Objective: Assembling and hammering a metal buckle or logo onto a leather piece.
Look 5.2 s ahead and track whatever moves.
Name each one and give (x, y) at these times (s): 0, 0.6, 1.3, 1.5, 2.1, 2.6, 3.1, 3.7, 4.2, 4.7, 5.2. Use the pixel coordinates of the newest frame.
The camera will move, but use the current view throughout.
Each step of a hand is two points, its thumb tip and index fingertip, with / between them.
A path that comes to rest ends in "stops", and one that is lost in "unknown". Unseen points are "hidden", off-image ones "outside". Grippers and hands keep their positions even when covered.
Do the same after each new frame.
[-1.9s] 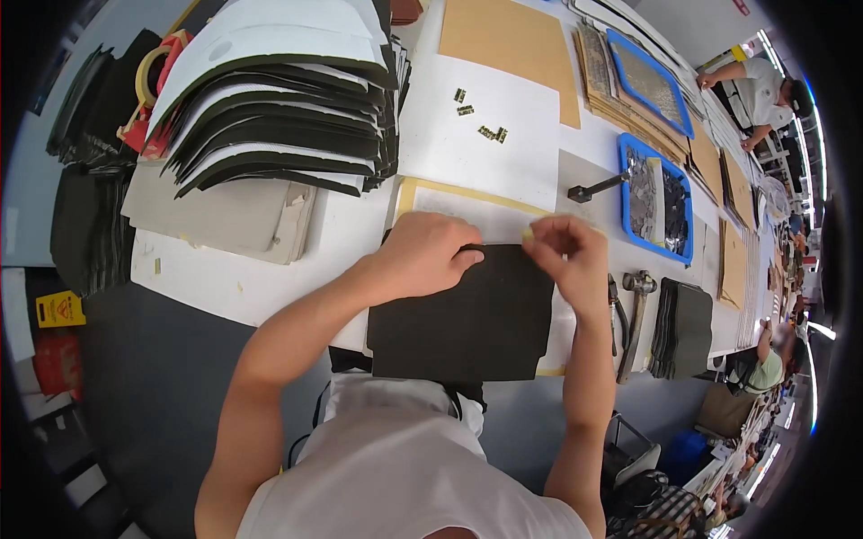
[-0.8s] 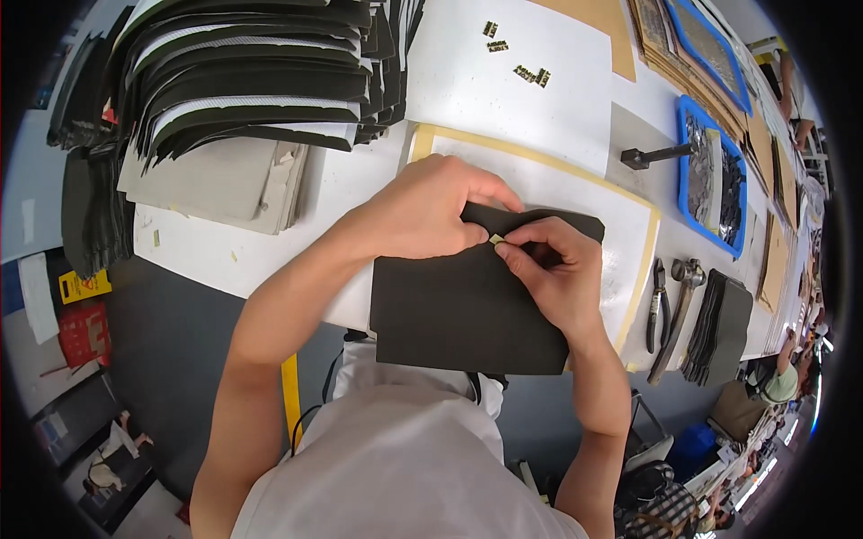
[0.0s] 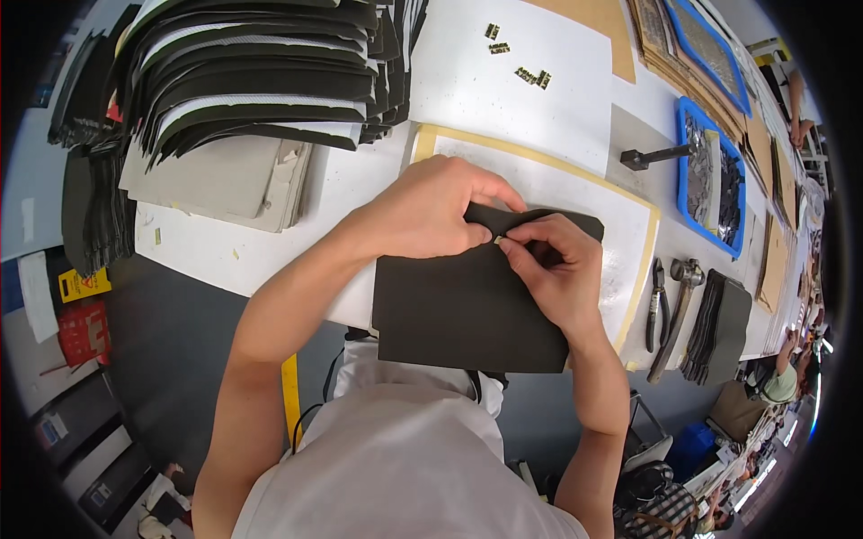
black leather panel with pale backing: (476, 294) (480, 290) (485, 289) (485, 290) (483, 292) (491, 309) (539, 380) (547, 260) stops
left hand: (473, 237)/(508, 210) (471, 237)/(507, 210) (481, 243)/(500, 205) (480, 243)/(496, 205) (485, 248)/(498, 209) (489, 264)/(499, 236) (566, 330)/(595, 361) (531, 218)/(548, 189) (542, 250)/(556, 206) (546, 256)/(566, 210) (553, 264)/(573, 211)
right hand: (508, 244)/(514, 236) (519, 245)/(536, 228) (561, 244)/(576, 229) (560, 246)/(575, 235) (554, 251)/(569, 242) (576, 263)/(578, 238) (564, 281)/(536, 243) (607, 259)/(616, 246) (688, 192)/(693, 179) (675, 144)/(676, 131) (705, 155)/(705, 150)

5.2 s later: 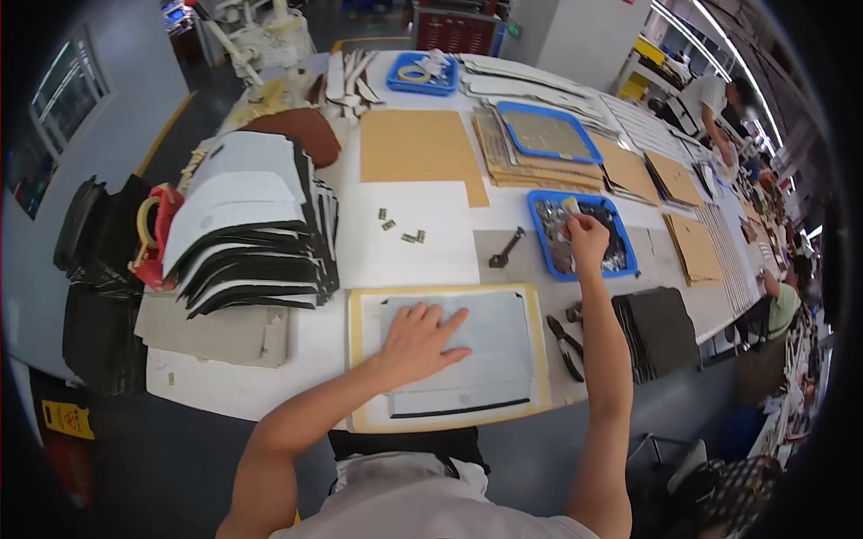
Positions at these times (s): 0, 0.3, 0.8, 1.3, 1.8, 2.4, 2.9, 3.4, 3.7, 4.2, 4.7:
small gray metal backing plate: (568, 220) (569, 246) (472, 304) (459, 315) stops
left hand: (467, 357)/(467, 317) (462, 356)/(458, 312) (454, 340)/(451, 312) (447, 332)/(449, 316) (446, 331)/(446, 315) (451, 324)/(450, 319) (450, 324)/(447, 319) (448, 325)/(445, 320) (449, 325)/(447, 319) (439, 322)/(437, 316) (438, 322)/(437, 316)
right hand: (570, 222)/(570, 217) (571, 247)/(574, 239) (477, 305)/(477, 303) (465, 318)/(466, 317) (462, 318)/(463, 315) (468, 319)/(468, 314) (470, 318)/(466, 315) (467, 319)/(462, 312) (584, 252)/(584, 246) (588, 250)/(589, 247) (543, 247)/(539, 237)

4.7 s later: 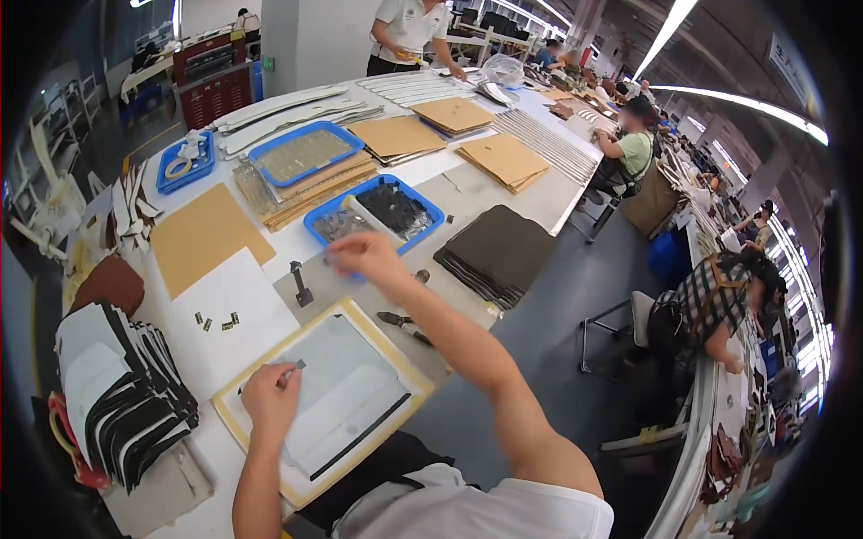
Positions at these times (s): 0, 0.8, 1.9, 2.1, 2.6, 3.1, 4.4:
small black rectangular patch: (328, 256) (303, 362) stops
black metal punch tool: (299, 283) (299, 283) (299, 283) (299, 283) (304, 326) (301, 349) (298, 351)
right hand: (337, 257)/(330, 249) (311, 355)/(312, 355) (318, 343)/(318, 337) (319, 297)/(318, 274) (311, 336)/(304, 331) (312, 356)/(306, 350) (461, 324)/(448, 294)

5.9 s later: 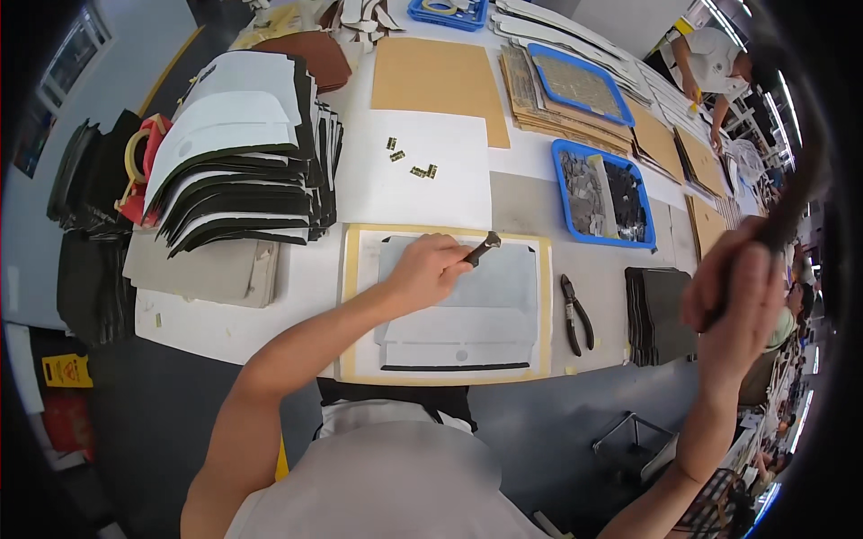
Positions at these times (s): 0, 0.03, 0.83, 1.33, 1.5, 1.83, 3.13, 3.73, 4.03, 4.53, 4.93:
black metal punch tool: (480, 251) (478, 252) (480, 253) (532, 187) (542, 198) stops
ball-peen hammer: (789, 202) (791, 234) (585, 266) (600, 308) stops
black-handled pliers: (576, 313) (576, 313) (576, 313) (576, 313) (576, 313) (568, 307) (559, 289) (508, 272) stops
left hand: (465, 272)/(469, 260) (465, 272)/(470, 261) (468, 269)/(469, 261) (524, 207)/(519, 202) (533, 211)/(527, 208) (521, 229)/(519, 213) (469, 400)/(481, 345) unknown
right hand: (692, 257)/(684, 263) (724, 254)/(709, 255) (587, 313)/(600, 315) (582, 330)/(601, 309) (566, 336)/(585, 308) (577, 328)/(581, 303) (555, 295)/(545, 282) (541, 291)/(536, 268) stops

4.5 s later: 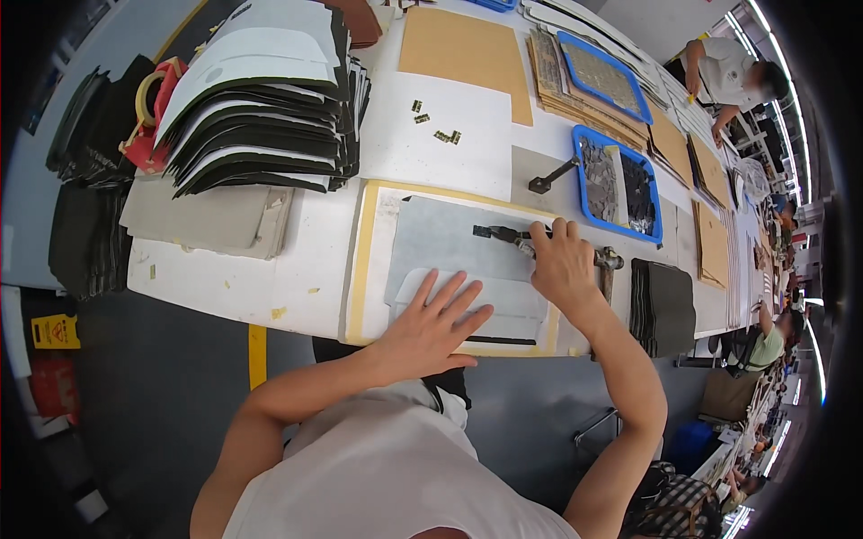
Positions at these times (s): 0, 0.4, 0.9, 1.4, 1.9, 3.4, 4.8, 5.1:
black leather panel with pale backing: (468, 271) (468, 271) (468, 271) (468, 271) (468, 271) (511, 302) (564, 285) (533, 307)
small gold logo plate: hidden hidden hidden hidden hidden (495, 302) hidden (490, 357)
black-handled pliers: (516, 239) (517, 240) (510, 240) (577, 271) (580, 300) hidden hidden hidden
right hand: (546, 259)/(540, 239) (544, 259)/(541, 246) (537, 247)/(534, 237) (567, 290)/(582, 271) (576, 321)/(587, 312) (538, 343)/(517, 337) (493, 389)/(516, 339) (483, 369)/(507, 313)

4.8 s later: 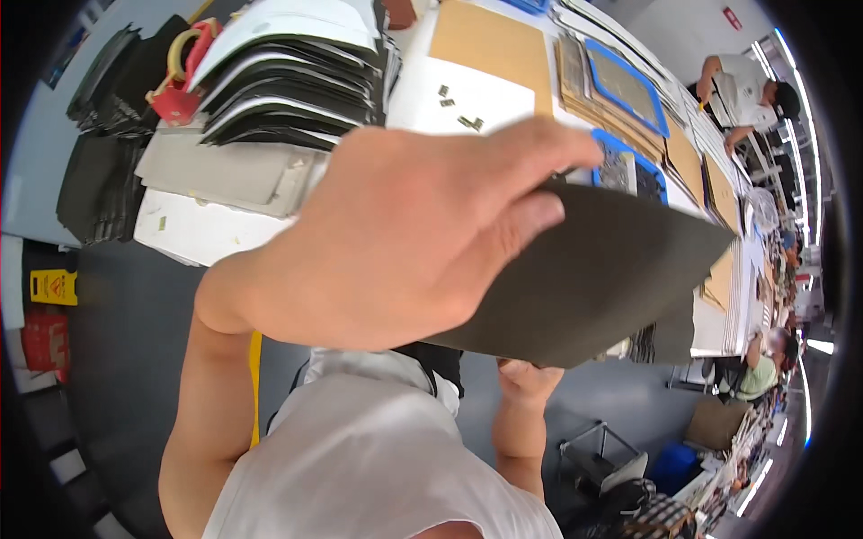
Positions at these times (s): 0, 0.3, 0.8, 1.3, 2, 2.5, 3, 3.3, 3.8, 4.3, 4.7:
black leather panel with pale backing: (573, 276) (541, 298) outside (307, 30) stops
small gold logo plate: hidden (493, 343) outside (265, 21) stops
black leather panel: (673, 330) (673, 330) (673, 330) (673, 330) (673, 330) (673, 330) (688, 292) (499, 277) (484, 299) (460, 277) (455, 275)
small gold logo plate: (477, 123) (477, 123) (477, 123) (477, 123) (477, 123) (477, 123) (477, 123) (477, 123) (489, 129) (495, 156) (501, 185)
left hand: (521, 212)/(564, 164) (470, 278)/(485, 244) unknown
right hand: (495, 371)/(522, 325) (486, 352)/(515, 301) (450, 298)/(444, 285) (454, 304)/(452, 290) (623, 337)/(629, 327) (646, 376)/(656, 355) (678, 344)/(680, 334) (457, 310)/(456, 290) (495, 140)/(482, 125) (498, 156)/(499, 150) (499, 192)/(509, 193)

